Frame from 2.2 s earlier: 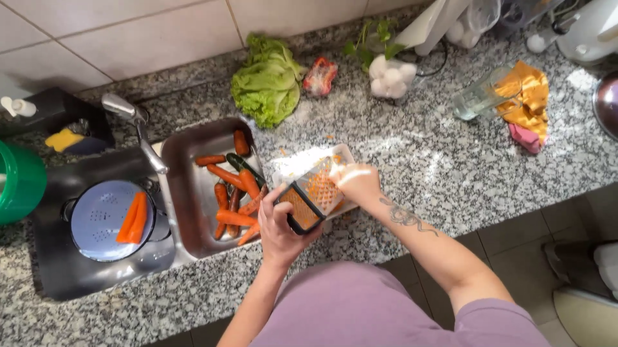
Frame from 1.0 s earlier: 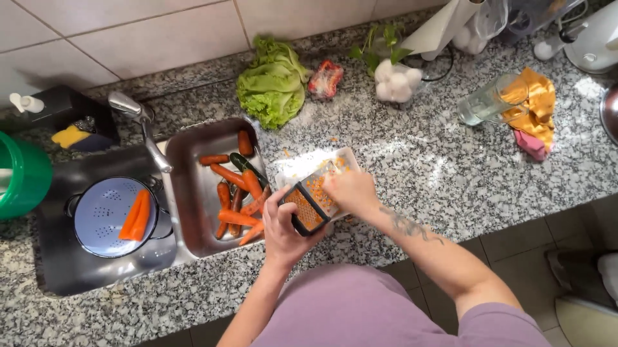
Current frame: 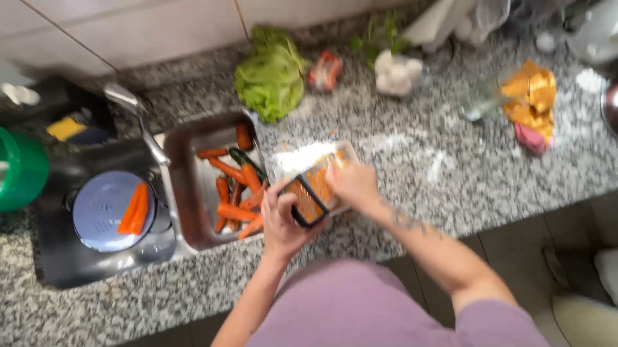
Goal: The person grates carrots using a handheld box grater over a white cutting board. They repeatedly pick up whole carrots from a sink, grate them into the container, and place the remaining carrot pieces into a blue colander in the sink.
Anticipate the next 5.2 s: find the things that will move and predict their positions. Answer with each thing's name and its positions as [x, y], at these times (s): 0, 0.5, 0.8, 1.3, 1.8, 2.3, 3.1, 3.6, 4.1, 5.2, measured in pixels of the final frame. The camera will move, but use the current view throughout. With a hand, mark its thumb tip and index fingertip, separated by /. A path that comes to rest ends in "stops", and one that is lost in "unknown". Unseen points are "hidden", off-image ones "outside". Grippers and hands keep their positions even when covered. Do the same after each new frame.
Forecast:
metal box grater with black handle: [311, 193] [310, 194] [311, 196] [314, 194] [309, 202] [295, 213] [277, 231] [285, 218] [293, 204] [283, 201]
small carrot stub: [330, 170] [333, 168] [334, 167] [337, 165] [347, 175] [333, 153] hidden hidden hidden [336, 207]
thick peeled carrot: [141, 210] [141, 210] [141, 210] [141, 210] [141, 210] [141, 210] [141, 210] [116, 227] [304, 173] [321, 222]
left hand: [324, 214]/[294, 205] [324, 217]/[295, 207] [325, 216]/[295, 206] [327, 218]/[297, 208] [322, 227]/[291, 217] [306, 244]/[279, 220] [278, 244]/[270, 217] [278, 225]/[280, 216] [310, 233]/[281, 180] [101, 239]/[93, 254]
right hand: [324, 170]/[334, 181] [324, 173]/[336, 185] [323, 174]/[335, 188] [332, 174]/[331, 177] [334, 197]/[337, 185] [303, 175]/[299, 167] [122, 221]/[121, 221] [125, 221]/[111, 221] [271, 187]/[269, 174] [297, 225]/[300, 207]

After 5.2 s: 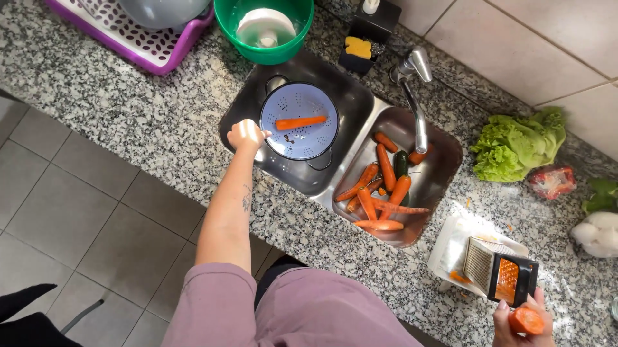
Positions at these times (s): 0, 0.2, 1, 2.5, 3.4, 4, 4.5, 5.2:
metal box grater with black handle: [500, 273] [502, 273] [516, 289] [549, 316] [544, 303] [541, 306] stops
thick peeled carrot: [526, 321] [528, 320] [528, 326] [570, 315] [578, 309] [554, 298] [567, 313] [568, 311]
left hand: [271, 132]/[254, 135] [260, 125]/[241, 129] [266, 304]/[258, 305] [522, 333]/[555, 303] [520, 321]/[545, 297] [519, 321]/[543, 299] [519, 321]/[538, 297] [520, 318]/[536, 295]
right hand: [504, 304]/[514, 292] [506, 304]/[518, 293] [506, 318]/[528, 311] [568, 310]/[578, 314] [565, 300]/[569, 311] [541, 290]/[551, 299] [574, 314]/[577, 318] [570, 313]/[565, 308]

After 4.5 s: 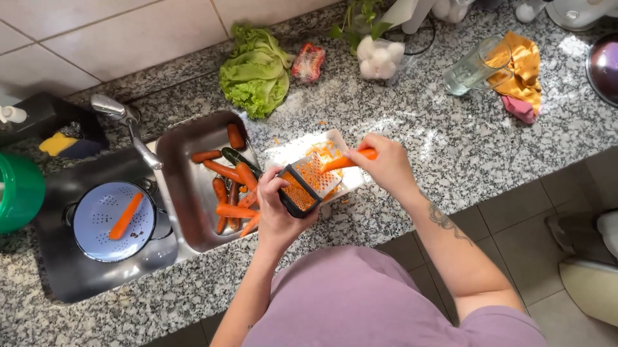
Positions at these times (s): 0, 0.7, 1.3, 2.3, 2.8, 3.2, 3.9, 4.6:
metal box grater with black handle: [304, 184] [302, 184] [297, 180] [294, 181] stops
thick peeled carrot: [349, 160] [333, 164] [339, 161] [329, 163] [334, 161] [323, 170] [326, 153] [337, 154]
left hand: [316, 207]/[285, 186] [314, 204]/[282, 186] [307, 204]/[277, 180] [308, 207]/[273, 189] [304, 209]/[271, 191] [303, 210]/[269, 190] [304, 211]/[269, 192] [300, 208]/[267, 186]
right hand: [345, 158]/[357, 156] [328, 166]/[330, 164] [329, 167]/[333, 155] [323, 164]/[332, 158] [323, 163]/[331, 156] [311, 169]/[321, 162] [313, 161]/[324, 152] [320, 163]/[331, 151]

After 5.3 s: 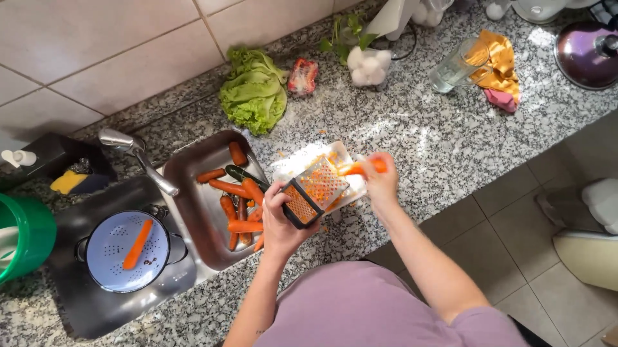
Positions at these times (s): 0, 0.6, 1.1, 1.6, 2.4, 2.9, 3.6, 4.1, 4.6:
metal box grater with black handle: [311, 195] [309, 186] [311, 189] [307, 184] [311, 182] [308, 182] stops
white rectangular plastic container: [323, 178] [316, 165] [311, 168] stops
thick peeled carrot: [362, 167] [360, 155] [332, 152] [321, 160] [338, 146] [330, 153] [330, 145] [324, 151] [321, 144]
left hand: [317, 218]/[287, 201] [321, 205]/[288, 195] [325, 201]/[292, 197] stops
right hand: [361, 162]/[370, 162] [364, 143]/[372, 147] [317, 158]/[333, 147] [306, 159]/[320, 151] [324, 156]/[336, 158] [313, 163]/[326, 155] [309, 164]/[323, 156] [308, 155]/[321, 153] [302, 157]/[313, 149]

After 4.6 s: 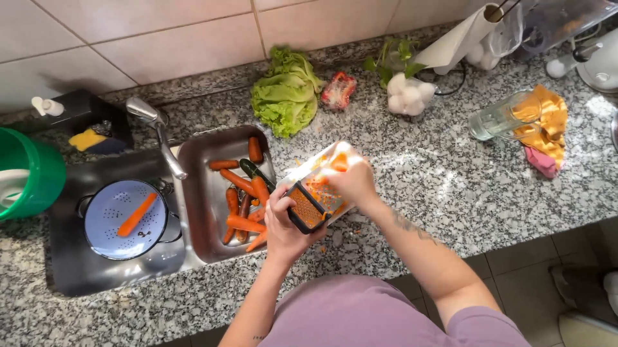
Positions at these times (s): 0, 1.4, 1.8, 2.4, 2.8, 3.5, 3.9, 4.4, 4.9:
thick peeled carrot: [339, 164] [358, 171] [356, 175] [357, 173] [346, 177] [339, 179] [347, 165] [331, 180] [342, 162]
right hand: [316, 173]/[330, 168] [341, 186]/[351, 177] [344, 182]/[352, 175] [341, 184]/[348, 176] [329, 184]/[341, 182] [325, 183]/[333, 183] [328, 176]/[338, 172] [317, 180]/[327, 184] [321, 173]/[333, 165]

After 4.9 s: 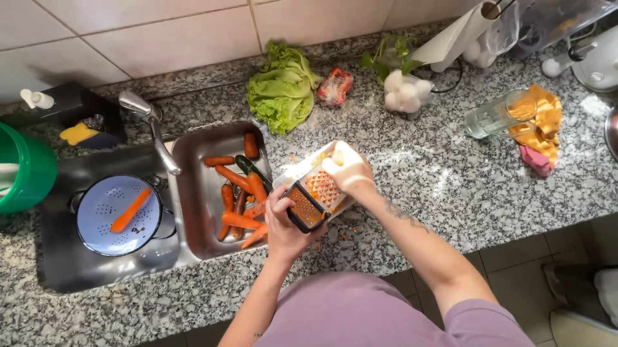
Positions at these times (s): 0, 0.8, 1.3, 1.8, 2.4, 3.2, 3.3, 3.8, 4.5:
thick peeled carrot: [337, 158] [347, 157] [331, 178] [339, 159] [334, 158] [321, 168] [331, 163] [321, 169] [324, 169]
right hand: [315, 169]/[327, 161] [345, 170]/[349, 174] [327, 179]/[339, 183] [333, 161]/[342, 163] [330, 160]/[340, 163] [311, 169]/[319, 171] [321, 158]/[328, 158] [310, 164]/[315, 164] [316, 171]/[325, 170]

